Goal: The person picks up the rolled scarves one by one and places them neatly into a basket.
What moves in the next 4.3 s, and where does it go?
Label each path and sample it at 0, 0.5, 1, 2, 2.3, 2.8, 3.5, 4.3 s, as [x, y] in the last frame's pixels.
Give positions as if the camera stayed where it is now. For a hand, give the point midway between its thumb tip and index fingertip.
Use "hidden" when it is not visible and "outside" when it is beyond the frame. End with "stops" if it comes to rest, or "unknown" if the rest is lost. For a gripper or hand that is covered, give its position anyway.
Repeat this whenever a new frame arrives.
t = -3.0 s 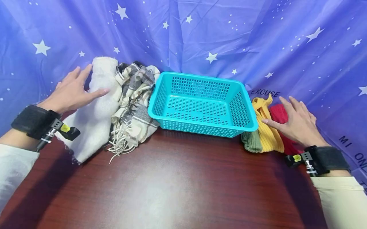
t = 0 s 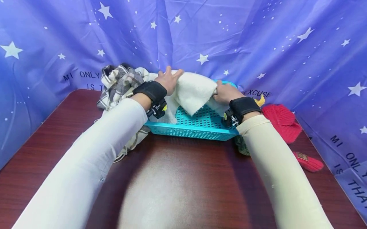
white fluffy scarf: [193, 93] [191, 102] stops
left hand: [183, 77] [179, 86] [165, 95] [168, 104] unknown
right hand: [221, 90] [216, 97] [231, 98] unknown

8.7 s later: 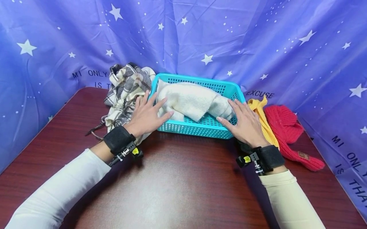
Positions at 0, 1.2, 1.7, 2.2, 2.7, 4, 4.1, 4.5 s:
plaid fringed scarf: [126, 97] [126, 97] [126, 97] [126, 97] [126, 97] [123, 84] [122, 76] [122, 51]

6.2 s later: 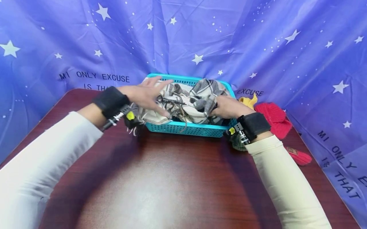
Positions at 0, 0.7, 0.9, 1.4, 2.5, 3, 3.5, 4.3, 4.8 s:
left hand: [174, 98] [145, 103] [153, 96] unknown
right hand: [213, 111] [213, 112] [218, 114] [218, 115] [206, 107] [207, 110] [207, 111] [218, 106] [219, 107]

